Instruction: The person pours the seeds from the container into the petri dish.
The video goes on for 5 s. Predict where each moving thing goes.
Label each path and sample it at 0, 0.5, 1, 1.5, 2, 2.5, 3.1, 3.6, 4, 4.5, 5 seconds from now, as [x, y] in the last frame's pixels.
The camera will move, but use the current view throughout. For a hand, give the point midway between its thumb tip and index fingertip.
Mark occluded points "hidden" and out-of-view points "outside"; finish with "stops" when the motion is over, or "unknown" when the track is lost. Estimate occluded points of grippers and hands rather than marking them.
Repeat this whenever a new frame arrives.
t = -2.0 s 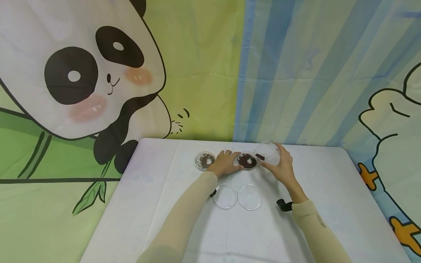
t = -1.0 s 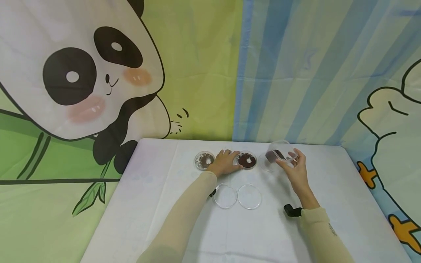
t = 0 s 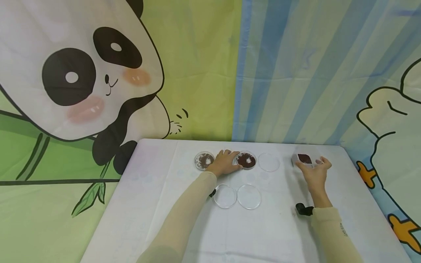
right hand: [310, 159] [314, 162] [317, 162] [299, 153] [275, 158] [271, 161] [270, 161] [269, 160] [269, 160] [269, 158] [265, 155]

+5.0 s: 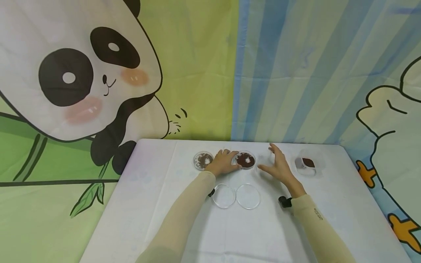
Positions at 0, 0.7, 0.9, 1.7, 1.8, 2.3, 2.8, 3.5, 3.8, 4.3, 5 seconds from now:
clear petri dish lid: [265, 158] [256, 155] [253, 155] [245, 155] [245, 155] [244, 156] stops
left hand: [239, 159] [238, 159] [239, 159] [238, 158] [237, 159] [234, 162] [234, 163] [231, 165] [227, 173] [219, 191] [214, 196]
right hand: [264, 154] [254, 151] [251, 151] [243, 151] [242, 152] [240, 153] [238, 155] [245, 158] [250, 166] [254, 182] [264, 186]

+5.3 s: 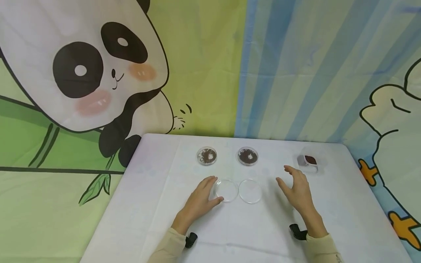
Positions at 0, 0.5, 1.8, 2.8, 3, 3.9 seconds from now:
clear plastic seed container: [311, 159] [311, 159] [309, 159] [272, 163] [265, 165] [250, 179]
right hand: [281, 174] [308, 160] [312, 158] [274, 164] [267, 167] [249, 178]

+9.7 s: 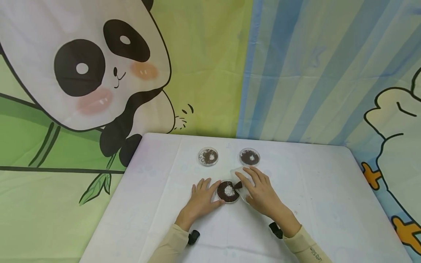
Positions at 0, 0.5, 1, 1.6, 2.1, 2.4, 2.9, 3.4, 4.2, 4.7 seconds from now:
clear plastic seed container: [247, 183] [246, 180] [249, 179] [252, 176] [259, 172] [272, 166] [296, 163] [307, 165] stops
right hand: [240, 186] [246, 182] [250, 179] [256, 177] [262, 174] [275, 170] [298, 165] [309, 166] [314, 167] [307, 159]

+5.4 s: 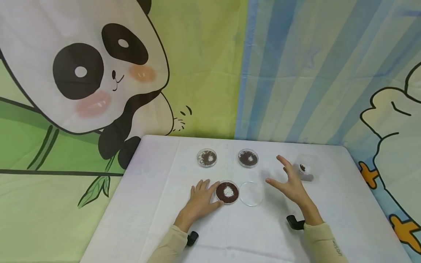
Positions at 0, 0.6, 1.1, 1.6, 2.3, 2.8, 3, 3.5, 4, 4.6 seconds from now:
clear petri dish lid: [251, 194] [251, 194] [251, 194] [251, 194] [252, 194] [251, 192] [251, 191] [249, 189] [242, 188] [233, 189]
right hand: [272, 168] [259, 183] [254, 193] [254, 195] [254, 195] [251, 191] [251, 190] [247, 189] [239, 188] [228, 188]

